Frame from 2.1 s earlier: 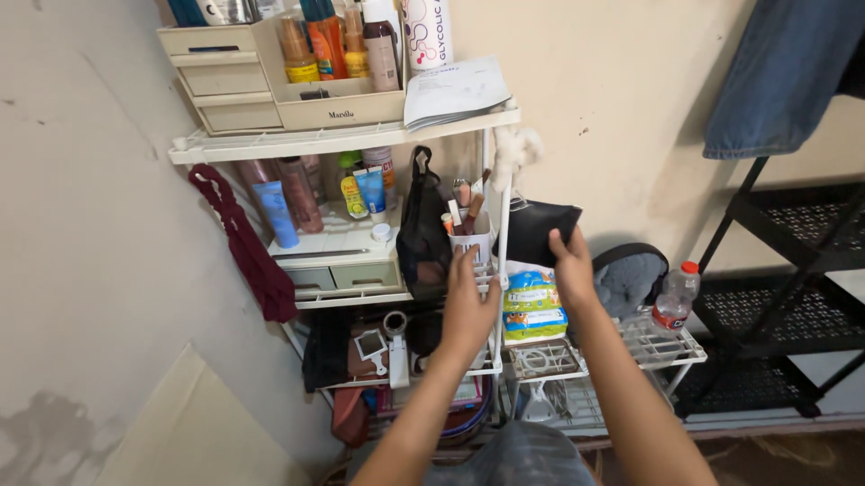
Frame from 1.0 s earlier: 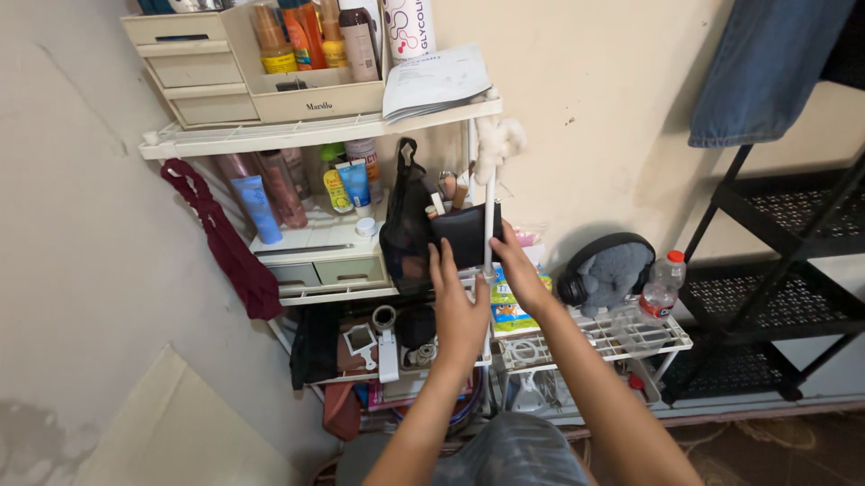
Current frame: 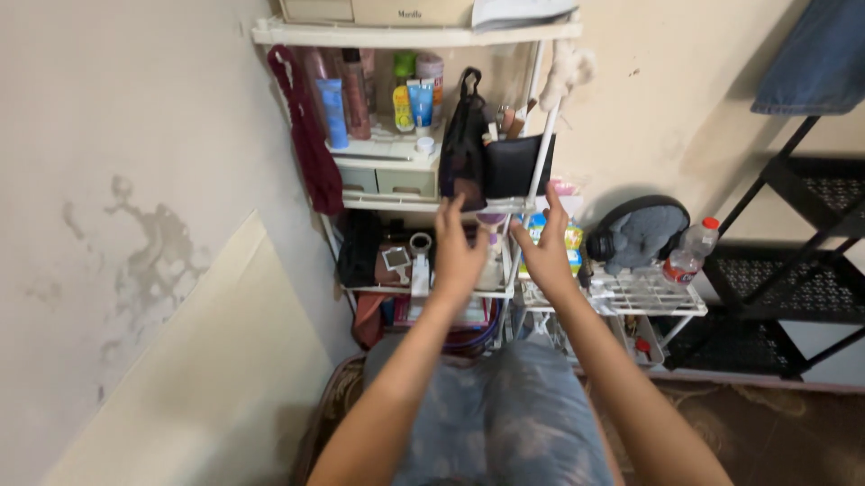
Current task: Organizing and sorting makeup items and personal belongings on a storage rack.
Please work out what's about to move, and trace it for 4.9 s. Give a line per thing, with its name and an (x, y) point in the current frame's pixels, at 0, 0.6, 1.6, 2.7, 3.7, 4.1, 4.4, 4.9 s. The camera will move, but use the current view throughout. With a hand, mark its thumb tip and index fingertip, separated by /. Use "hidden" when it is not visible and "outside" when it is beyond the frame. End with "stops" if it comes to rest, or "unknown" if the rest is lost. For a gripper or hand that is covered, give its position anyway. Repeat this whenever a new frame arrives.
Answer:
small round black pouch: (451, 254) (451, 254) (462, 242) (414, 308) (410, 312) (416, 312) (462, 331) (472, 249)
left hand: (484, 230)/(458, 194) (404, 343)/(396, 338) (432, 298)/(431, 288) (399, 318)/(412, 306) (387, 317)/(407, 307) (401, 320)/(415, 314) (442, 337)/(456, 312) (421, 317)/(411, 296)
right hand: (511, 225)/(549, 185) (510, 362)/(516, 353) (472, 256)/(472, 243) (482, 333)/(469, 331) (448, 266)/(446, 260) (454, 276)/(455, 276) (489, 311)/(454, 328) (476, 249)/(472, 245)

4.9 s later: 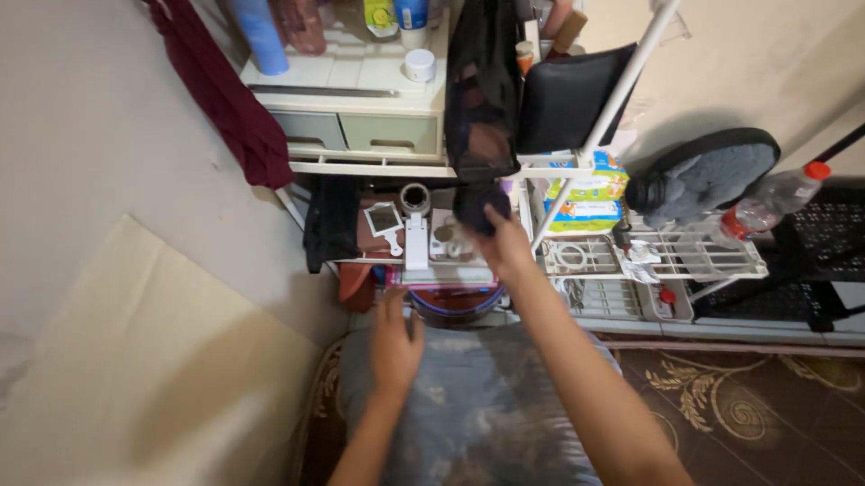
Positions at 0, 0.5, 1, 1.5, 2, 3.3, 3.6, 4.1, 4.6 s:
small round black pouch: (480, 207) (445, 209) (449, 209) (449, 209) (442, 206) (450, 212) stops
left hand: (416, 311)/(401, 284) (413, 309)/(404, 289) (410, 307)/(398, 285) (405, 306)/(394, 287) (404, 304)/(395, 287) (405, 306)/(399, 291) (409, 309)/(402, 294) (405, 307)/(401, 293) (385, 299)/(362, 284)
right hand: (485, 207)/(479, 198) (461, 208)/(481, 179) (402, 265)/(404, 225) (399, 265)/(406, 224) (445, 226)/(465, 189) (478, 242)/(482, 223) (482, 262)/(501, 225) (489, 255)/(493, 226) (482, 266)/(483, 231)

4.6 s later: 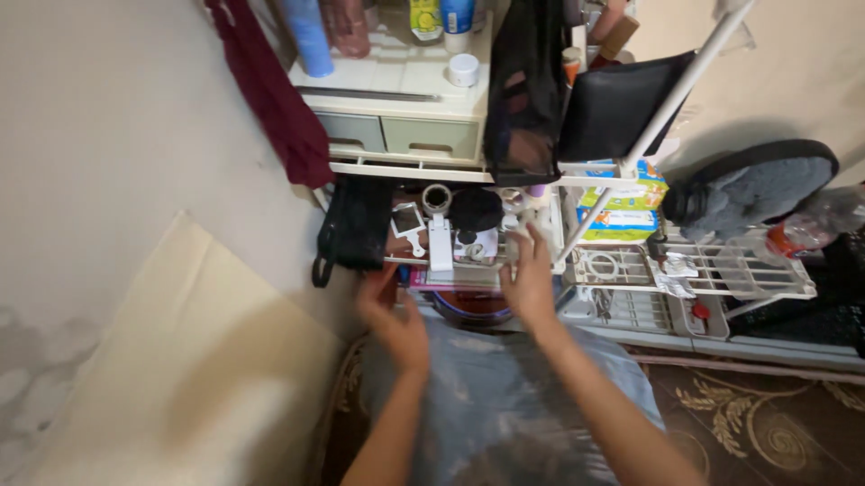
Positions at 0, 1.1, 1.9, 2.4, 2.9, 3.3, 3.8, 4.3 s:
long black pouch with strap: (355, 223) (336, 289) (354, 285) (369, 243) (355, 221) (350, 221) (362, 222) (368, 220)
left hand: (410, 295)/(387, 279) (336, 330)/(294, 338) (348, 333)/(316, 328) (366, 261)/(354, 266) (372, 228)/(366, 243) (367, 236)/(375, 264) (375, 229)/(367, 246) (387, 235)/(345, 228)
right hand: (508, 267)/(510, 232) (403, 257)/(386, 235) (399, 265)/(393, 240) (422, 244)/(427, 206) (372, 211)/(387, 191) (374, 215)/(384, 196) (396, 249)/(397, 226) (397, 255)/(406, 233)

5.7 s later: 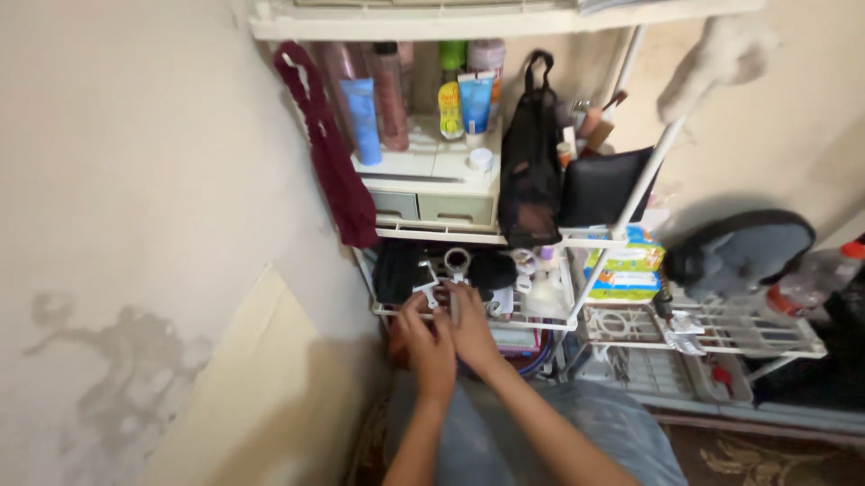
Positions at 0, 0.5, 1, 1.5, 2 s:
small pale green drawer: (454, 209) (454, 209) (454, 246) (442, 262) (440, 239)
left hand: (435, 309)/(422, 294) (430, 230)/(436, 218) (423, 261)/(433, 255) (414, 296)/(420, 283) (426, 247)/(438, 229)
right hand: (441, 310)/(448, 280) (490, 274)/(481, 255) (503, 276)/(496, 258) (432, 297)/(426, 267) (444, 291)/(446, 241)

